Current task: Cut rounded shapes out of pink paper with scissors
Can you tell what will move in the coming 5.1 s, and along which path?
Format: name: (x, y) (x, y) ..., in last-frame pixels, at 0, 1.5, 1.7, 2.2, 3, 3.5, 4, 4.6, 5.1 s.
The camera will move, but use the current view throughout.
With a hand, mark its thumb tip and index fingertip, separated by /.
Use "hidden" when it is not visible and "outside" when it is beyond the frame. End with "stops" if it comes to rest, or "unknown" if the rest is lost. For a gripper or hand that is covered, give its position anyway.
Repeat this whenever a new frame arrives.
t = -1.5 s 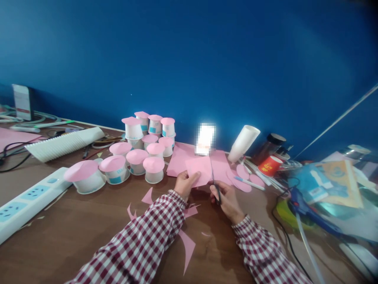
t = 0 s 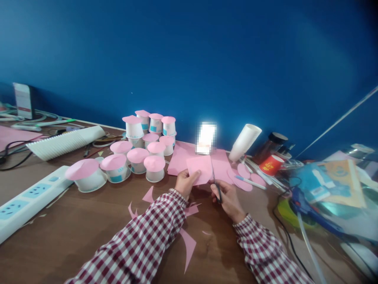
left hand: (203, 169)/(200, 173) (207, 171)/(204, 170) (209, 175)/(203, 171) (208, 174)/(205, 176) (210, 176)/(211, 180) (210, 177)/(211, 181) stops

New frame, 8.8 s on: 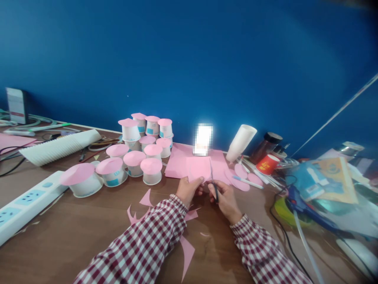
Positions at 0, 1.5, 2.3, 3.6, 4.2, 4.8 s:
small pink paper piece: (199, 168) (199, 168) (199, 168) (199, 168) (192, 166) (188, 161)
left hand: (205, 177)/(203, 182) (205, 177)/(203, 182) (204, 177)/(202, 181) (203, 177)/(201, 181) (198, 173)/(197, 176) (195, 172)/(194, 173)
right hand: (208, 185)/(206, 184) (209, 184)/(206, 184) (209, 185)/(205, 184) (209, 185)/(206, 184) (204, 191)/(202, 184) (204, 190)/(206, 182)

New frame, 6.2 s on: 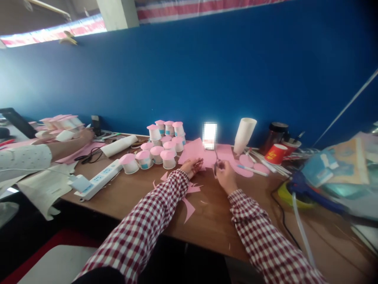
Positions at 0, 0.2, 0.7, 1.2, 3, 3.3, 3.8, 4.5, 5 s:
black-handled scissors: (217, 163) (221, 162) (217, 161) (227, 159) hidden (223, 160) (218, 161) (208, 164) (210, 165)
small pink paper piece: (194, 152) (192, 143) (188, 152) (205, 160) (186, 154) (195, 151) stops
left hand: (201, 158)/(200, 158) (198, 151)/(198, 151) (190, 157)/(189, 157) (207, 166)/(206, 166) (189, 162)/(188, 163) (200, 157)/(200, 159) (202, 158)/(199, 159) (199, 155)/(197, 158) (199, 155)/(197, 156)
right hand: (213, 163)/(218, 165) (216, 162)/(220, 159) (214, 164)/(217, 160) (222, 158)/(224, 159) unknown

